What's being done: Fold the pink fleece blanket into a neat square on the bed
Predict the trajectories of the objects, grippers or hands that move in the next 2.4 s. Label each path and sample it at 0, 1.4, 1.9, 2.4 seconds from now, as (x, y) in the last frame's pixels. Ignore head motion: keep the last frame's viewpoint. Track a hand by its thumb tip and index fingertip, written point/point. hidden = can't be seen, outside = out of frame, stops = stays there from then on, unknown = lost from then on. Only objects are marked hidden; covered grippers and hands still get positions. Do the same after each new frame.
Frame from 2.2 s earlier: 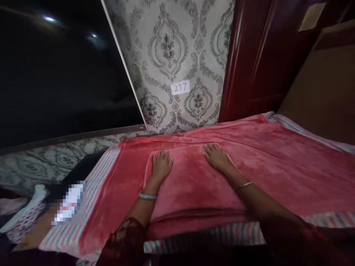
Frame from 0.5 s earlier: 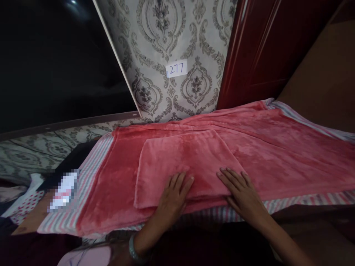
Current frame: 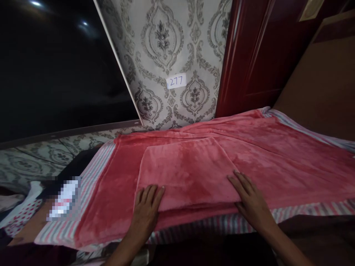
small folded pink fleece blanket: (186, 174) (205, 184) (203, 188) (198, 194)
left hand: (150, 205)/(162, 187) (174, 205)/(193, 186) (171, 216)/(189, 201) (177, 223)/(205, 213)

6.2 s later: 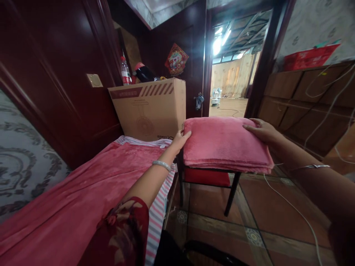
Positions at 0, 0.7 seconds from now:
small folded pink fleece blanket: (225, 143) (189, 154)
left hand: (191, 131)/(187, 129) outside

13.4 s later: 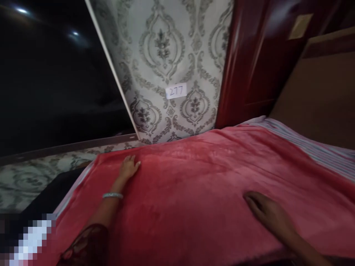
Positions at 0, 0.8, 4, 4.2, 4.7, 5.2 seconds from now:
large pink fleece blanket: (194, 196) (207, 179) (209, 177) (208, 171) (200, 170) (197, 170)
left hand: (140, 161)/(136, 156) (172, 156)/(168, 150) (173, 154)/(168, 150) (172, 156)/(167, 151) (169, 159)/(166, 153) (169, 160)/(165, 153)
right hand: (248, 199)/(242, 198) (295, 172)/(282, 170) (346, 158)/(340, 157) (299, 139)/(295, 138) (258, 129)/(260, 128) (258, 123)/(257, 122)

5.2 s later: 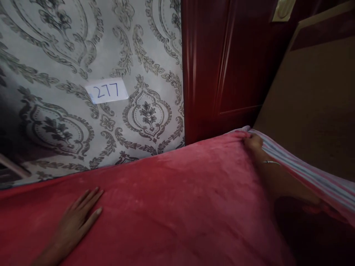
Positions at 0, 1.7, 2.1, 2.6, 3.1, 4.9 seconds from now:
large pink fleece blanket: (158, 211) hidden (160, 231) (156, 223) (152, 233) outside
left hand: (98, 209)/(102, 191) (100, 206)/(104, 190) (102, 202)/(105, 188) (101, 201)/(108, 185) outside outside

